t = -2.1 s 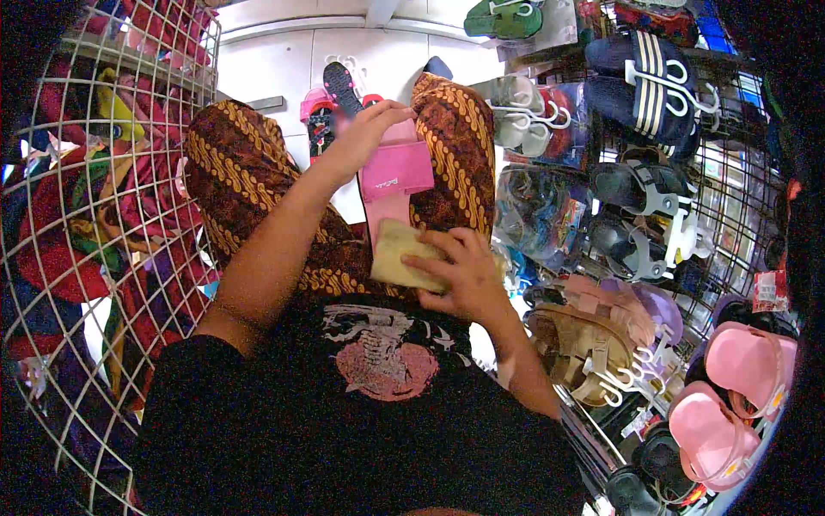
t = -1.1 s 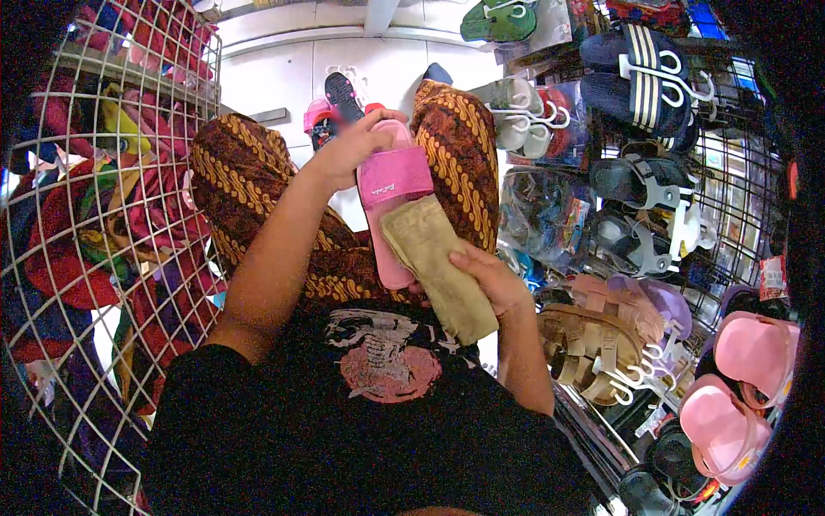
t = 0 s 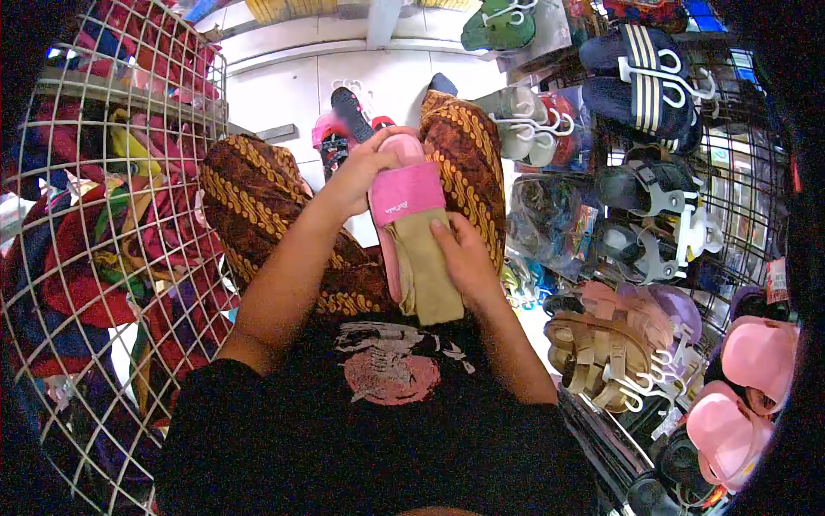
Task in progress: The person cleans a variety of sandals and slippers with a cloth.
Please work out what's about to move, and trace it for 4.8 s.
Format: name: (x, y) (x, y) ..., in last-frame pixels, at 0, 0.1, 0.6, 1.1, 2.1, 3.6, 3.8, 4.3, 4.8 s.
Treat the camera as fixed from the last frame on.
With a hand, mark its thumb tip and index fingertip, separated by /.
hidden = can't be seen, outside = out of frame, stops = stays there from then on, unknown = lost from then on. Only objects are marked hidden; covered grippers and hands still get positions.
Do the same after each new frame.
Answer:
pink slide sandal with black sole: (405, 214) (407, 215) (406, 212) (404, 212) (415, 224) (410, 215) (410, 218) (413, 217) (426, 220)
folded khaki cloth: (427, 264) (428, 265) (422, 258) (423, 251) (509, 257) (428, 228) (434, 216) (486, 187) (517, 175)
left hand: (404, 161)/(415, 134) (404, 163)/(419, 134) (414, 161)/(417, 132) (406, 151)/(413, 132) (391, 149)/(433, 137) (415, 138)/(434, 138) (402, 131)/(431, 139) (397, 127)/(432, 134) (428, 204)/(441, 180)
right hand: (429, 224)/(428, 223) (430, 235)/(435, 231) (432, 240)/(440, 243) (429, 228)/(436, 232) (515, 296)/(519, 250) (437, 268)/(432, 233) (436, 257)/(442, 218) (460, 222)/(485, 187) (514, 193)/(538, 177)

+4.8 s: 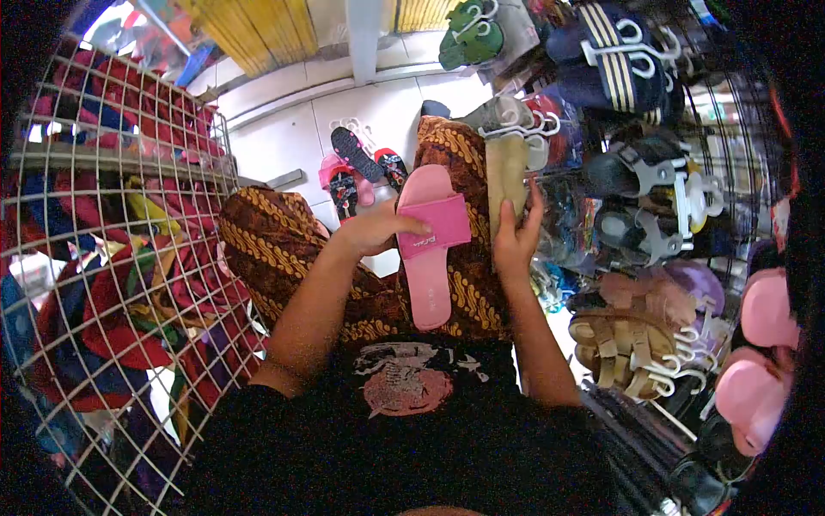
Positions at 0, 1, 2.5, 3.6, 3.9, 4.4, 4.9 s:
pink slide sandal with black sole: (428, 243) (432, 251) (406, 192) (396, 192) (387, 196) (378, 207) (384, 225)
folded khaki cloth: (508, 183) (465, 189) (432, 154) (414, 173) (407, 177) (372, 177) (415, 170)
left hand: (426, 228)/(437, 202) (450, 235)/(449, 202) (404, 175)/(387, 145) (399, 192)/(405, 177) (370, 172)/(384, 139) (318, 164)/(374, 137) (332, 198)/(397, 160)
right hand: (508, 201)/(529, 182) (472, 210)/(495, 185) (435, 154)/(406, 156) (397, 171)/(395, 162) (387, 181)/(394, 156) (380, 200)/(394, 148) (411, 198)/(433, 148)

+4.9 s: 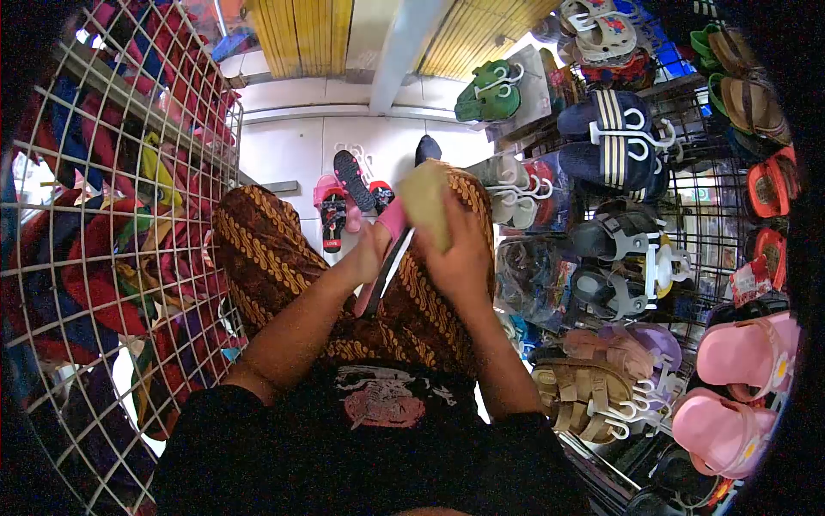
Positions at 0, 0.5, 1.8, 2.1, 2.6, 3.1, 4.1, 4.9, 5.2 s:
pink slide sandal with black sole: (388, 250) (390, 252) (385, 247) (388, 253) (393, 256) (393, 257) (325, 155) (320, 134) (316, 147)
folded khaki cloth: (427, 206) (432, 221) (393, 299) (407, 292) (417, 282) (422, 284) (376, 117) (355, 128) (348, 140)
left hand: (351, 214)/(409, 194) (366, 228)/(425, 198) (332, 194)/(406, 193) (346, 192)/(415, 197) (351, 192)/(419, 203) (345, 192)/(425, 205) (289, 100)/(357, 93) (295, 98)/(337, 95) (289, 109)/(332, 104)
right hand: (418, 231)/(447, 190) (428, 239)/(458, 207) (406, 323)/(403, 274) (415, 325)/(409, 274) (415, 321)/(415, 272) (417, 296)/(419, 264) (371, 146)/(388, 107) (349, 122)/(359, 105) (342, 131)/(351, 114)

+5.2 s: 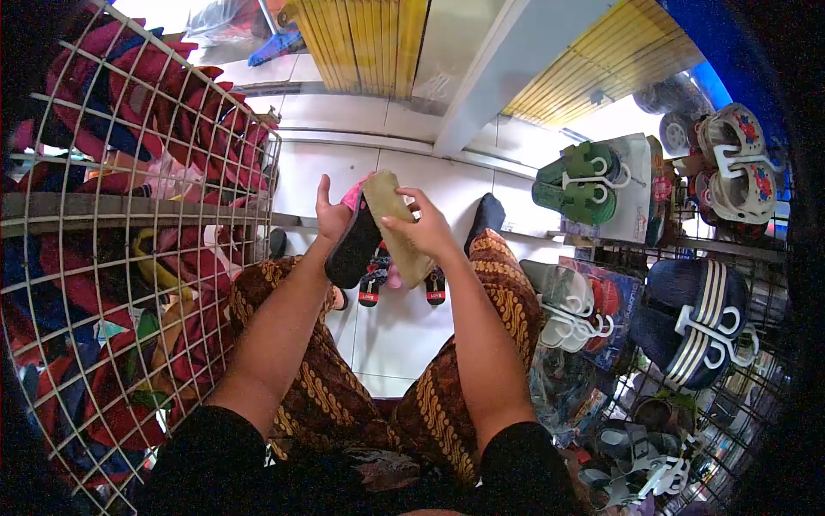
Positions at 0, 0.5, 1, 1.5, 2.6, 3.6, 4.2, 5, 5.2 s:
pink slide sandal with black sole: (356, 232) (361, 230) (364, 228) (361, 223) (362, 225) (392, 237) (483, 432) (468, 450) (471, 453)
folded khaki cloth: (397, 227) (410, 221) (415, 225) (407, 227) (419, 218) (414, 370) (497, 502) (482, 464) (497, 460)
left hand: (326, 175)/(382, 174) (336, 170)/(390, 172) (332, 167)/(388, 169) (324, 168)/(379, 164) (320, 169)/(388, 169) (335, 187)/(415, 185) (477, 383)/(548, 388) (498, 416)/(517, 404) (499, 416)/(517, 410)
right hand: (390, 217)/(405, 188) (396, 215)/(415, 187) (393, 221)/(415, 187) (398, 214)/(418, 188) (409, 200)/(415, 206) (422, 385)/(416, 344) (479, 515)/(492, 486) (481, 484)/(497, 470) (486, 481)/(505, 467)

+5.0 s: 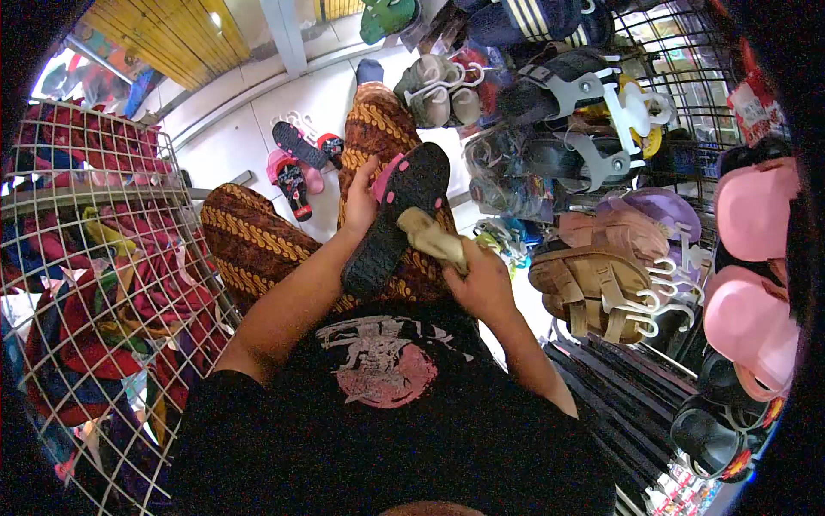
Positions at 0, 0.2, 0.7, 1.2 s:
folded khaki cloth: (433, 239) (451, 231) (465, 239) (467, 229)
left hand: (378, 153)/(406, 148) (381, 153)/(408, 151) (387, 156)/(417, 157) (390, 157)/(418, 160)
right hand: (450, 264)/(457, 240) (458, 262)/(467, 236) (466, 271)/(476, 243) (463, 261)/(477, 238)

